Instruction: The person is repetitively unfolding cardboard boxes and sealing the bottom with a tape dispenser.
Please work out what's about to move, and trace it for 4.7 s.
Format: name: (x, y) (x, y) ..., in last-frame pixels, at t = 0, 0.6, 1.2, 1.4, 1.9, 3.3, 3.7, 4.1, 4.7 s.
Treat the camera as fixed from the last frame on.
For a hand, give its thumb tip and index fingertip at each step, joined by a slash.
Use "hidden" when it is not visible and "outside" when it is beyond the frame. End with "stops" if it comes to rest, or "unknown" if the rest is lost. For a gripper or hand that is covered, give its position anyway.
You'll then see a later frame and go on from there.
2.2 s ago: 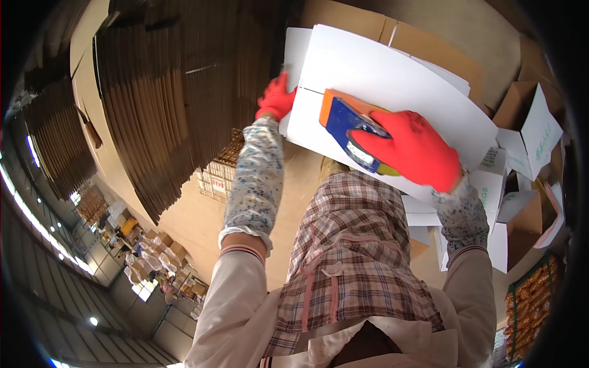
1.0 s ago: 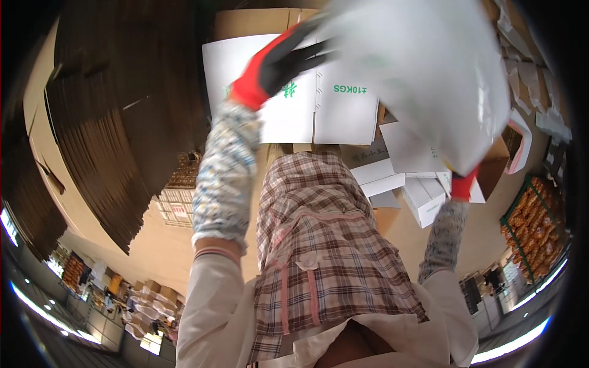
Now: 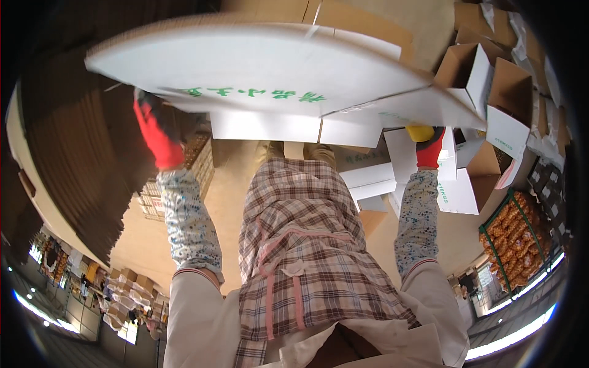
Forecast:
orange and blue tape dispenser: (421, 132) (421, 105) (450, 25) (424, 162) (297, 68) (261, 114) (246, 122) (396, 158) (400, 126)
white cardboard box: (281, 78) (288, 126) (321, 132) (314, 127) (328, 122) (302, 91) (308, 93) (300, 107) (452, 159)
left hand: (150, 107)/(143, 90) (153, 116)/(132, 102) (267, 144)/(266, 116) (276, 131)/(272, 108) (234, 91)/(208, 62) (194, 73)/(183, 72) (203, 85)/(199, 75) (196, 87)/(195, 79) (345, 118)/(365, 96)
right hand: (428, 123)/(437, 113) (399, 152)/(419, 124) (413, 86)/(437, 40) (397, 180)/(429, 135) (334, 123)/(353, 79) (287, 143)/(277, 111) (277, 143)/(277, 120) (404, 159)/(398, 143) (452, 218)/(447, 209)

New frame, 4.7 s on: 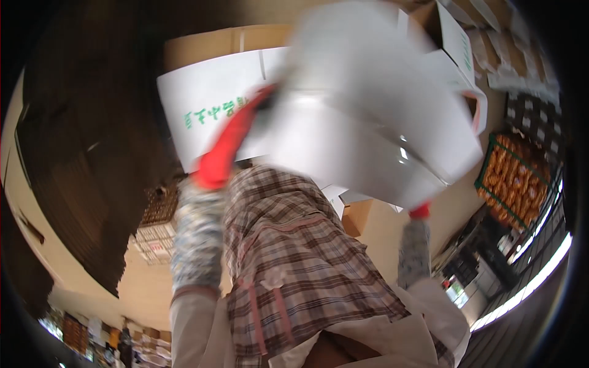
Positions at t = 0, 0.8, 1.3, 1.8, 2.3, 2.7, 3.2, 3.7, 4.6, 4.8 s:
orange and blue tape dispenser: (338, 109) (339, 88) (356, 76) (329, 98) (258, 39) (289, 143) (198, 121) (328, 38) (283, 116) (289, 85)
white cardboard box: (373, 110) (384, 104) stops
white cardboard box: (225, 97) (241, 102) (216, 154) (226, 142) (225, 143) (233, 139) (225, 127) (230, 132) (221, 135) (231, 130)
left hand: (249, 111)/(267, 91) (175, 114)/(164, 121) (114, 172)/(96, 172) (122, 158)/(107, 150) (156, 186)/(142, 176) (222, 148)/(211, 138) (166, 157)/(146, 139) (145, 132)/(149, 124) (146, 131)/(154, 124) (170, 126)/(170, 122)
right hand: (420, 172)/(412, 166) (329, 85)/(340, 89) (359, 80)/(354, 73) (322, 139)/(326, 101) (257, 91)/(279, 56) (287, 165)/(277, 137) (235, 135)/(243, 115) (294, 96)/(313, 76) (267, 133)/(280, 112) (273, 118)/(284, 99)

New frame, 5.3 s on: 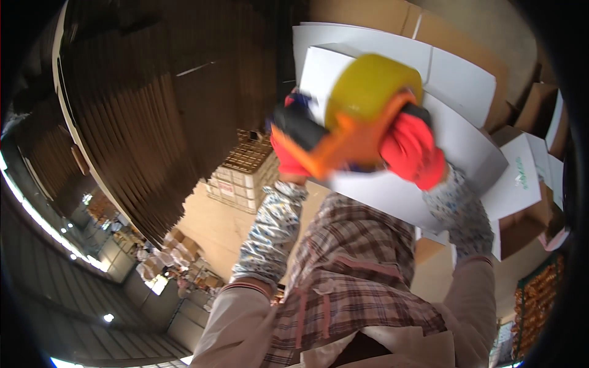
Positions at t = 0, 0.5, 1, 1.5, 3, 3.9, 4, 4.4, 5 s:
orange and blue tape dispenser: (348, 120) (354, 166) (372, 194) (337, 174) (460, 210) (510, 169) (504, 164) (513, 188) (502, 89)
white cardboard box: (400, 143) (374, 126) (374, 126) (392, 143) (524, 289) stops
white cardboard box: (414, 51) (414, 51) (414, 51) (414, 51) (414, 51) (370, 157) (371, 160) (357, 163) (391, 185)
left hand: (297, 108)/(297, 100) (274, 220)/(291, 152) (211, 126)/(214, 122) (288, 124)/(275, 104) (366, 132)/(355, 115) (198, 125)/(203, 102) (202, 110)/(213, 92) (228, 116)/(222, 98) (341, 162)/(340, 134)
right hand: (372, 142)/(368, 129) (387, 173)/(378, 164) (398, 243)/(384, 206) (346, 201)/(350, 177) (463, 212)/(459, 206) (511, 174)/(510, 159) (494, 197)/(495, 173) (469, 221)/(504, 199) (462, 174)/(512, 124)

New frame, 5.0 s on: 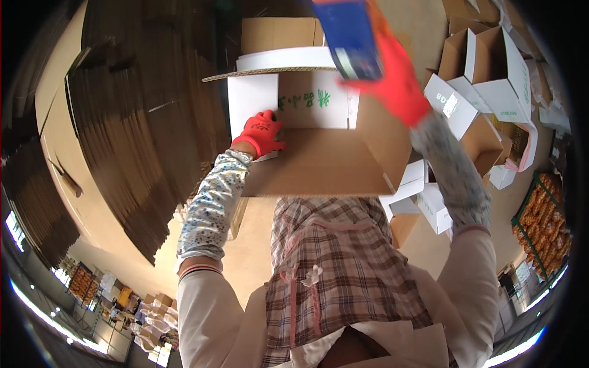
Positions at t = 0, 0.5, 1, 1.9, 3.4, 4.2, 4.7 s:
orange and blue tape dispenser: (352, 37) (295, 105) (341, 101) (273, 137) (264, 127) (305, 139) (402, 135)
white cardboard box: (318, 133) (312, 132) (293, 117) (289, 94) (314, 110) (286, 122) (291, 123)
left hand: (282, 142)/(276, 123) (256, 175)/(242, 150) (227, 98)/(228, 91) (228, 147)/(233, 120) (234, 112)/(222, 102) (211, 116)/(210, 113) (215, 114)/(217, 110)
right hand: (353, 95)/(370, 52) (313, 132)/(310, 117) (330, 122)/(340, 99) (297, 130)/(280, 128) (282, 137)/(265, 123) (322, 155)/(309, 129) (393, 142)/(393, 129)

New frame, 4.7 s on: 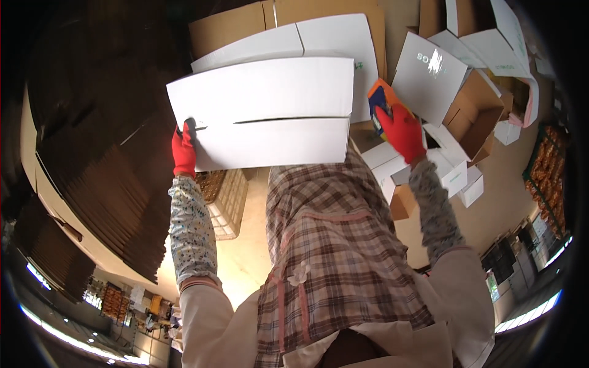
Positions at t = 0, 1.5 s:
orange and blue tape dispenser: (384, 108) (404, 77)
white cardboard box: (294, 39) (264, 79)
right hand: (374, 117)/(373, 103) (397, 77)/(405, 69)

